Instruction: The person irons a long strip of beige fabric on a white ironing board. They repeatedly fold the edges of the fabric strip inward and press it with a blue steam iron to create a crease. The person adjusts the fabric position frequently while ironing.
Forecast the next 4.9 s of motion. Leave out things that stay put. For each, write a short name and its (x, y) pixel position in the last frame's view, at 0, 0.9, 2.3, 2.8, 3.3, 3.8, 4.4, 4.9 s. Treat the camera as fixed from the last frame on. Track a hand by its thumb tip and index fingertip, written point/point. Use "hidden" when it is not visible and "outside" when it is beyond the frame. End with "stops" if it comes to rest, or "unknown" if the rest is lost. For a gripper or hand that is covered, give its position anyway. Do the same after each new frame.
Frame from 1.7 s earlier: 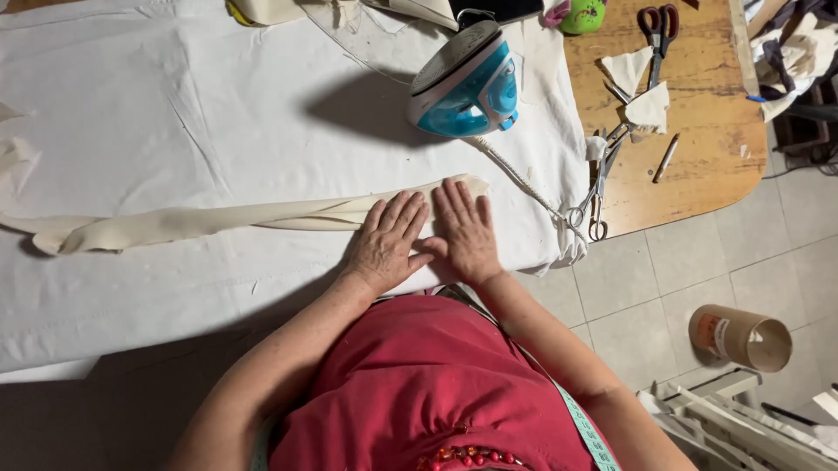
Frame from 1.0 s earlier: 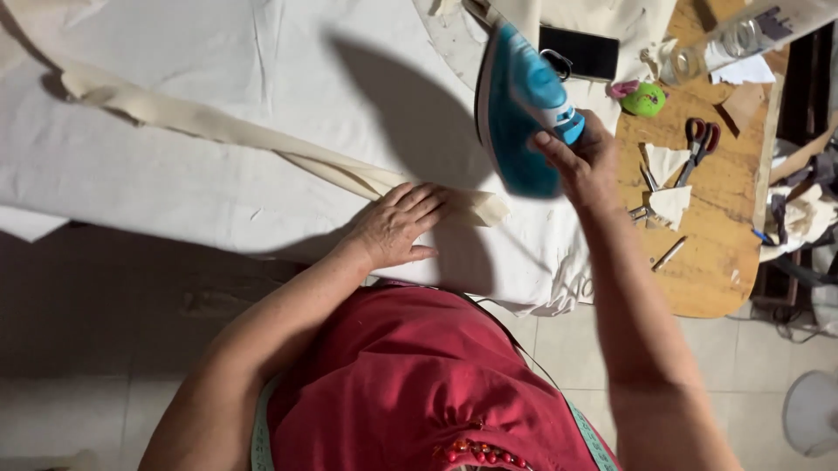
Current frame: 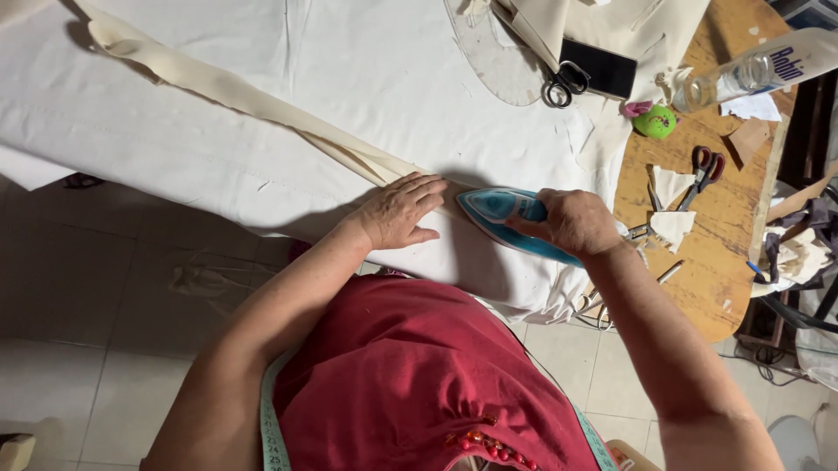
blue and white steam iron: (521, 222) (539, 225) (505, 209) (504, 224) (532, 223) (479, 205) (529, 222) (451, 196)
long beige fabric strip: (288, 118) (290, 115) (275, 111) (283, 110) (278, 111) (272, 106) (267, 104) (256, 101)
left hand: (440, 238)/(438, 200) (440, 245)/(438, 205) (419, 240)/(417, 202) (411, 243)/(411, 207) (415, 242)/(414, 206) (406, 232)/(405, 205) (365, 214)/(368, 171) (363, 216)/(366, 177)
right hand: (516, 224)/(546, 216) (523, 221)/(561, 221) (495, 217)/(528, 206) (488, 236)/(524, 230) (511, 223)/(548, 221) (468, 211)/(501, 205) (516, 221)/(550, 214) (438, 198)/(471, 190)

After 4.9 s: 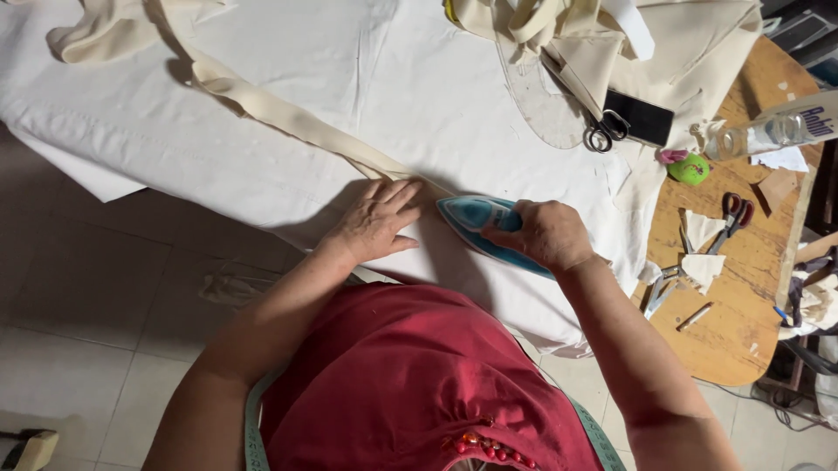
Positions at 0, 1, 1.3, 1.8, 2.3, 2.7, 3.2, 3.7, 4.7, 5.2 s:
blue and white steam iron: (500, 233) (603, 264) (598, 213) (593, 162) (619, 191) (609, 186) (564, 178) (606, 195) (781, 157) (713, 181)
long beige fabric strip: (343, 145) (350, 132) (364, 144) (369, 160) (351, 155) (345, 160) stops
silver scissors with pale handles: (656, 292) (656, 292) (656, 292) (656, 292) (656, 292) (656, 292) (656, 292) (656, 292) (693, 281) (823, 292)
left hand: (416, 246)/(421, 211) (403, 201)/(391, 186) (443, 196)/(440, 179) (443, 208)/(443, 190) (397, 188)/(403, 163) (571, 243)/(569, 220) (568, 245)/(567, 236) (615, 200)/(611, 215) (739, 190)/(715, 211) (693, 250)/(672, 228)
right hand: (491, 236)/(521, 229) (594, 257)/(614, 258) (597, 204)/(617, 212) (601, 175)/(614, 177) (629, 210)/(629, 203) (611, 213)/(608, 200) (573, 210)/(594, 192) (729, 300)/(783, 284) (647, 294)/(670, 282) (706, 279)/(709, 263)

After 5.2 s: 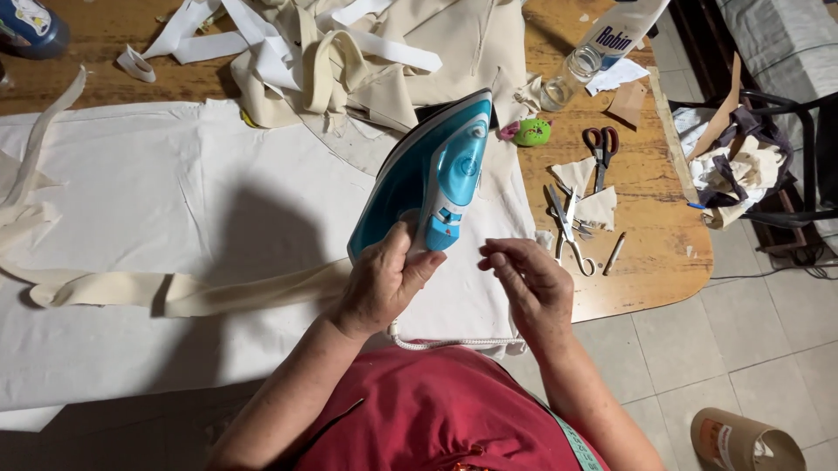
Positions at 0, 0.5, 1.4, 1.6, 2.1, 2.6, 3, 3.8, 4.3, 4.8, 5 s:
blue and white steam iron: (427, 183) (429, 186) (429, 204) (422, 206) (452, 216) (478, 225) (478, 227) (480, 222) (488, 227) (447, 252) (444, 242)
left hand: (438, 251)/(431, 233) (447, 258)/(428, 240) (438, 207)/(459, 225) (423, 205)/(465, 196) (449, 237)/(445, 219) (456, 209)/(476, 185) (452, 209)/(484, 184) (490, 230)/(490, 178) (485, 239)/(465, 116) (288, 313)/(282, 301) (306, 303)/(302, 293)
right hand: (491, 258)/(487, 242) (471, 237)/(461, 233) (447, 282)/(476, 227) (484, 253)/(502, 217) (494, 229)/(500, 194) (513, 230)/(516, 188) (507, 235)/(510, 191) (517, 232)/(516, 189) (508, 230)/(534, 211) (475, 268)/(488, 242) (464, 259)/(482, 220)

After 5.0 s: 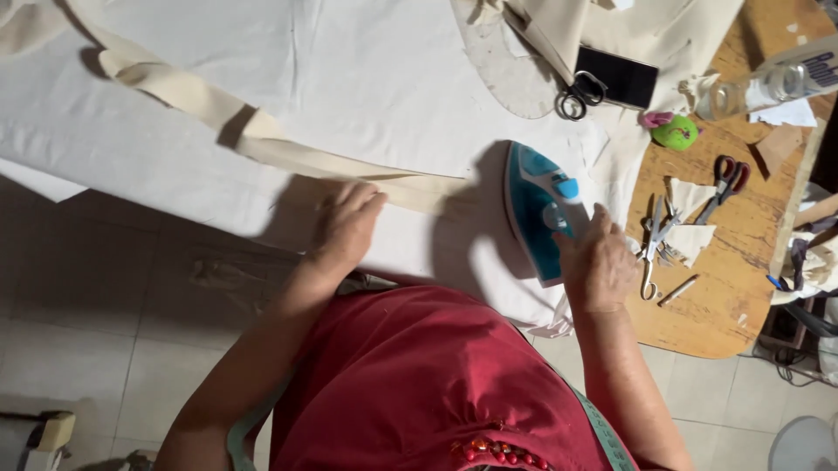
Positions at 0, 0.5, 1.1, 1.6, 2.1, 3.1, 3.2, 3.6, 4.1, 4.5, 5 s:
blue and white steam iron: (545, 212) (533, 247) (447, 237) (524, 299) (421, 235) (359, 213) (377, 208) (479, 245) (558, 216) (563, 222) (563, 222)
long beige fabric strip: (278, 150) (273, 146) (277, 143) (275, 149) (269, 142) (253, 130) (254, 130) (252, 129) (262, 134) (268, 139) (304, 154)
left hand: (383, 209)/(383, 198) (399, 226)/(391, 190) (379, 212)/(389, 191) (387, 229)/(389, 194) (360, 209)/(367, 191) (311, 193)/(323, 172) (313, 195)/(324, 172) (318, 205)/(323, 169) (321, 168)/(314, 170) (324, 171)/(319, 142) (359, 196)/(362, 180)
right hand: (557, 239)/(598, 210) (526, 228)/(549, 255) (450, 225)/(478, 244) (520, 285)/(550, 308) (419, 221)/(449, 238) (351, 193)/(385, 222) (376, 183)/(406, 211) (486, 222)/(506, 249) (545, 196)/(561, 186) (466, 200)/(477, 213) (506, 274)/(512, 286)

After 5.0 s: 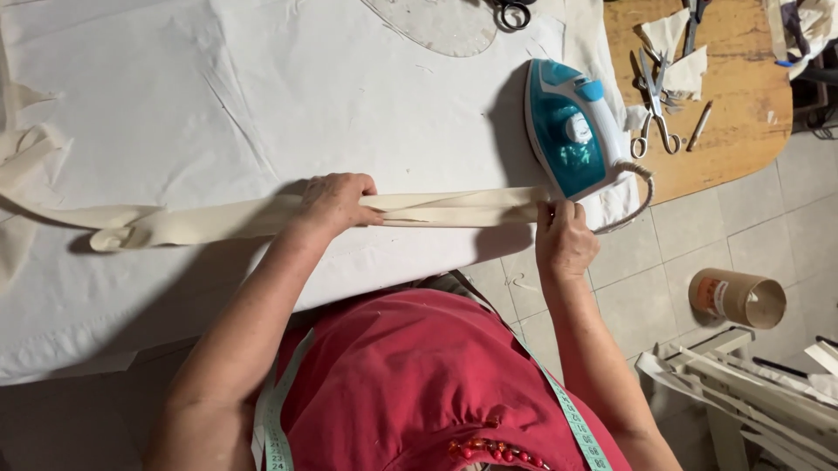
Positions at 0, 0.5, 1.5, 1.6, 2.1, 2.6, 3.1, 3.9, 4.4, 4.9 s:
long beige fabric strip: (314, 212) (309, 214) (242, 208) (242, 217) (246, 216) (244, 228) (236, 228) (253, 216) (256, 227) (248, 219)
left hand: (381, 217)/(373, 202) (381, 219)/(373, 208) outside/(3, 177) outside (353, 201)/(348, 182) (326, 226)/(322, 234) (306, 222)/(300, 225) (232, 212)/(218, 216) (251, 242)/(245, 228) (180, 237)/(187, 207)
right hand: (544, 205)/(556, 212) (460, 224)/(459, 215) (430, 253)/(431, 212) (429, 253)/(430, 212) (434, 229)/(436, 212) (418, 222)/(409, 215) (416, 218)/(400, 213) stops

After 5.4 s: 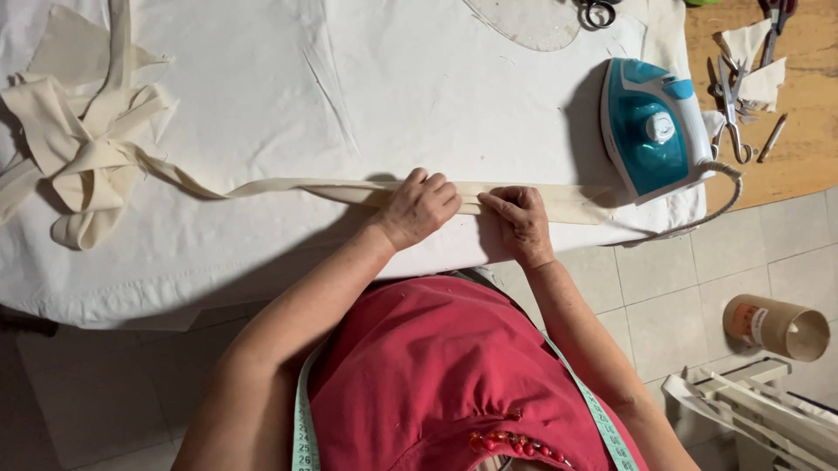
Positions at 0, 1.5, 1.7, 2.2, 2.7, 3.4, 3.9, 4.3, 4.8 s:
blue and white steam iron: (653, 128) (653, 128) (653, 128) (657, 124) (623, 201) (612, 264) (505, 261) (503, 266) (473, 262)
long beige fabric strip: (334, 190) (342, 191) (345, 191) (355, 193) (349, 195) (349, 196) (340, 190) stops
left hand: (452, 199)/(449, 204) (462, 262)/(461, 199) (466, 268)/(461, 202) (463, 259)/(465, 200) (470, 264)/(462, 211) (461, 261)/(460, 207) (439, 237)/(453, 208) (437, 251)/(456, 204) (426, 237)/(446, 209)
right hand: (491, 201)/(475, 194) (469, 230)/(466, 204) (466, 234)/(466, 202) (658, 127)/(709, 97) (608, 197)/(628, 163) (606, 254)/(628, 228) (504, 241)/(533, 225) (505, 244)/(533, 233) (477, 241)/(506, 226)

